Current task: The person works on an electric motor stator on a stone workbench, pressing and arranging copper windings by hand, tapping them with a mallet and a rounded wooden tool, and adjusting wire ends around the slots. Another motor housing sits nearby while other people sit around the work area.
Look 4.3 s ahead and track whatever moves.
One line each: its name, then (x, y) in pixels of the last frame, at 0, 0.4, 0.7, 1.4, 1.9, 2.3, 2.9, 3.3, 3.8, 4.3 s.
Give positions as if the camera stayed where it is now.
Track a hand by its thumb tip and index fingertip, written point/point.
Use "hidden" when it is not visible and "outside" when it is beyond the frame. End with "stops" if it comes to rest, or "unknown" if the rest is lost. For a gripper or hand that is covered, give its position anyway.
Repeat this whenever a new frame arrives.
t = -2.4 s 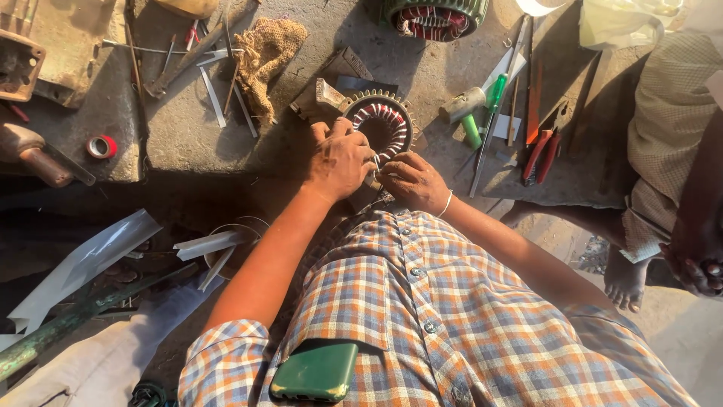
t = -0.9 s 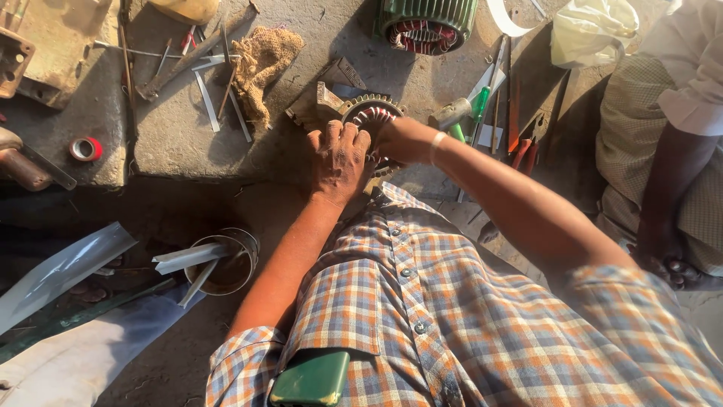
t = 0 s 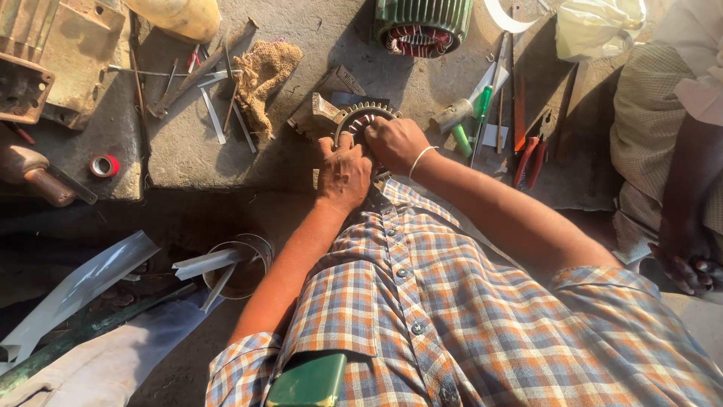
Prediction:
round motor stator with copper windings: (366, 135) (371, 133) (371, 134) (368, 130) (368, 131) (370, 142) (377, 150) (383, 149) (378, 145) (372, 144)
mallet with green handle: (454, 122) (454, 122) (454, 122) (454, 122) (454, 122) (454, 118) (441, 183) (408, 189) (455, 170) (393, 131)
left hand: (362, 164)/(359, 173) (369, 163)/(365, 167) (377, 170)/(372, 164) (362, 148)/(357, 155) (368, 158)/(365, 161) (363, 139)/(362, 141) (371, 134)/(395, 102) (377, 134)/(398, 110) (388, 125)/(403, 106) (391, 191)/(393, 184)
right hand: (369, 132)/(378, 137) (384, 170)/(391, 168) (385, 183)/(386, 177) (372, 147)/(388, 149) (391, 144)/(391, 131) (437, 130)/(456, 112) (430, 200)/(432, 181) (395, 203)/(402, 187) (445, 182)/(448, 168) (399, 159)/(405, 144)

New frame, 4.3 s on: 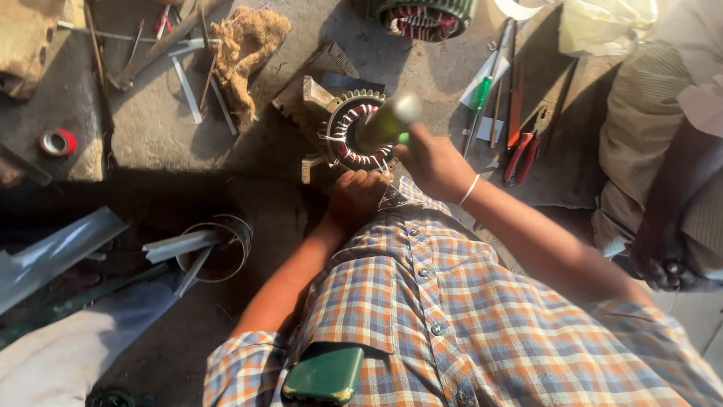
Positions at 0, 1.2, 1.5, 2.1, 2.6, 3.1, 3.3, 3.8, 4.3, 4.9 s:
round motor stator with copper windings: (364, 132) (370, 122) (360, 120) (352, 127) (354, 124) (353, 118) (352, 118) (355, 116) (353, 118) (348, 119)
mallet with green handle: (390, 123) (381, 122) (405, 136) (449, 94) (472, 118) stops
left hand: (382, 183)/(385, 176) (397, 173)/(393, 176) (399, 183)/(384, 176) (379, 176)/(380, 166) (356, 155)/(354, 145) (369, 142)/(362, 146) (369, 142)/(364, 144) (372, 138)/(364, 140) (368, 142)/(361, 137) (355, 139)/(356, 145)
right hand: (393, 152)/(400, 135) (404, 141)/(416, 125) (411, 149)/(412, 127) (431, 98)/(441, 82) (387, 163)/(378, 160) (397, 150)/(385, 143) (368, 124)/(373, 126) (378, 118)/(384, 116) (364, 120)/(358, 121) (354, 120)/(357, 116)

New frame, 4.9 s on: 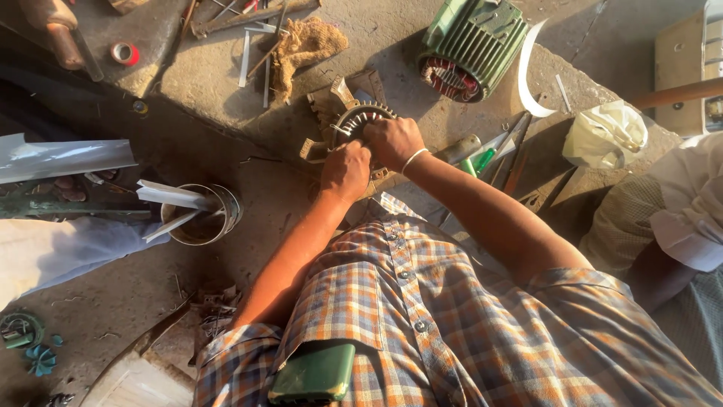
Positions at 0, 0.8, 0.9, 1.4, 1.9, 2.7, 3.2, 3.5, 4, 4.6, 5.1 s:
round motor stator with copper windings: (365, 137) (372, 135) (371, 136) (371, 133) (370, 133) (371, 141) (382, 157) (385, 160) (389, 160) (383, 150) (381, 155)
mallet with green handle: (461, 153) (461, 153) (461, 153) (461, 153) (461, 153) (463, 150) (410, 195) (404, 211) (397, 177) (443, 129) (408, 113)
left hand: (364, 156)/(363, 162) (378, 160)/(369, 161) (382, 160)/(372, 160) (382, 159)/(372, 159) (367, 148)/(369, 147) (361, 125)/(376, 95) (379, 136)/(395, 118) (375, 148)/(396, 123) (384, 142)/(402, 125) (415, 201)/(412, 196) (402, 206)/(411, 194)
right hand: (369, 140)/(373, 138) (395, 181)/(393, 175) (403, 169)/(401, 164) (388, 148)/(396, 150) (392, 152)/(397, 131) (458, 159)/(475, 147) (403, 217)/(408, 208) (396, 215)/(403, 205) (397, 205)/(406, 196) (448, 163)/(453, 156) (413, 153)/(418, 156)

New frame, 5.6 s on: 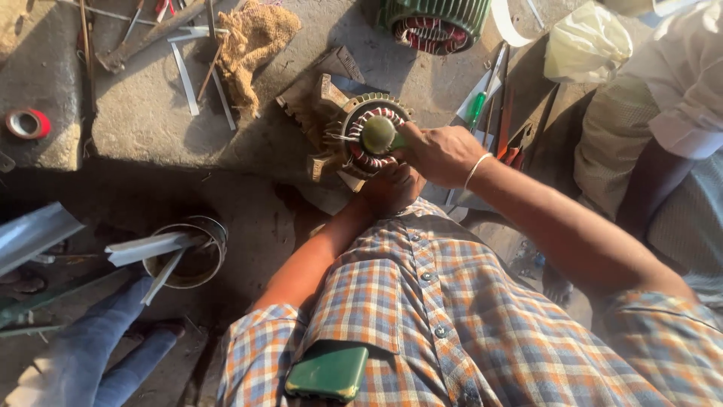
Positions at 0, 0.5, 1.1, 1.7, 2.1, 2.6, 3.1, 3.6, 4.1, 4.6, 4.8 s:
round motor stator with copper windings: (375, 133) (372, 132) (361, 134) (355, 135) (372, 139) (373, 135) (371, 132) (371, 131) (371, 127) (370, 131) (364, 128)
mallet with green handle: (381, 136) (396, 134) (447, 106) (449, 119) stops
left hand: (415, 185)/(407, 183) (410, 180)/(415, 165) (403, 173)/(404, 164) (381, 187)/(388, 182) (358, 196)/(355, 199) (369, 173)/(375, 163) (366, 166)/(365, 160) (374, 161)/(369, 148) (372, 152)/(370, 134) (371, 157)/(368, 145) (361, 152)/(359, 157)
right hand: (401, 157)/(412, 132) (408, 151)/(417, 132) (443, 127)/(454, 107) (366, 94)/(356, 93) (391, 165)/(385, 156) (392, 172)/(388, 166) (387, 183)/(379, 176) (392, 153)/(390, 156) (388, 146)/(395, 143) (384, 145)/(381, 135) (376, 140)/(385, 130)

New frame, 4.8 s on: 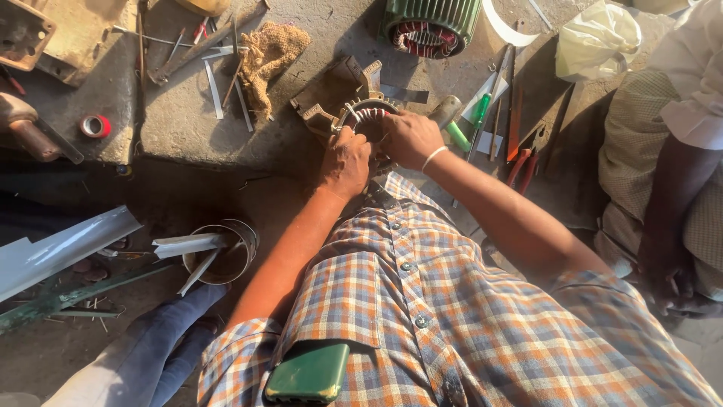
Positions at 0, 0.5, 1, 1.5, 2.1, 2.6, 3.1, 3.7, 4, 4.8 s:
round motor stator with copper windings: (369, 130) (372, 131) (375, 131) (372, 129) (376, 131) (372, 139) (379, 143) (382, 141) (380, 143) (383, 147)
mallet with green handle: (446, 115) (446, 115) (446, 115) (446, 115) (446, 115) (443, 119) (430, 188) (460, 167) (400, 117) (374, 134)
left hand: (367, 152)/(365, 157) (369, 154)/(373, 150) (384, 163)/(376, 157) (382, 151)/(375, 130) (381, 153)/(380, 142) (373, 134)/(361, 136) (377, 132)/(370, 126) (387, 134)/(384, 135) (410, 203)/(419, 184) (412, 198)/(409, 197)
right hand: (381, 142)/(389, 131) (385, 155)/(394, 157) (405, 179)/(399, 174) (385, 139)/(391, 137) (400, 148)/(397, 128) (440, 148)/(455, 126) (420, 195)/(420, 180) (451, 178)/(454, 162) (418, 153)/(422, 134) (400, 162)/(400, 134)

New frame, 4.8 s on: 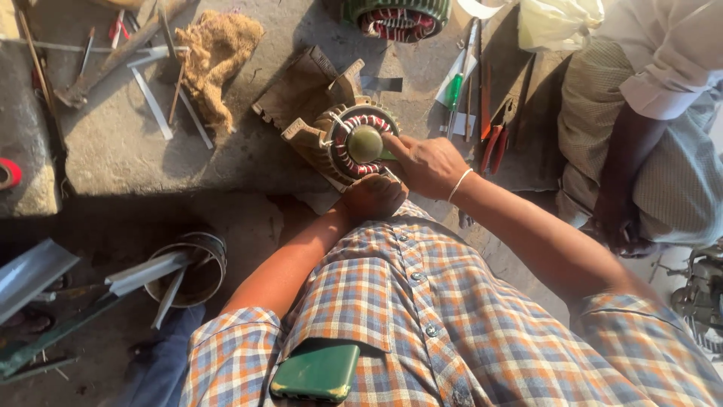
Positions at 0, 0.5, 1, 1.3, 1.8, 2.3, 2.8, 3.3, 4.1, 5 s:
round motor stator with copper windings: (360, 142) (363, 139) (351, 130) (342, 135) (344, 136) (350, 132) (350, 132) (349, 131) (293, 121) (290, 109)
mallet with green handle: (367, 145) (372, 137) (407, 156) (388, 121) (422, 117) stops
left hand: (398, 193)/(395, 191) (396, 187)/(399, 181) (381, 177)/(396, 170) (374, 190)/(379, 178) (381, 177)/(384, 168) (351, 141)/(356, 143) (366, 137)/(367, 137) (361, 155)/(359, 154) (287, 133)/(291, 126) (295, 132)/(295, 119)
right hand: (386, 162)/(383, 132) (391, 163)/(398, 143) (407, 166)/(405, 153) (401, 145)/(405, 125) (378, 155)/(363, 146) (385, 172)/(381, 168) (388, 165)/(382, 158) (392, 176)/(381, 173) (302, 134)/(304, 135) (308, 143)/(301, 136)

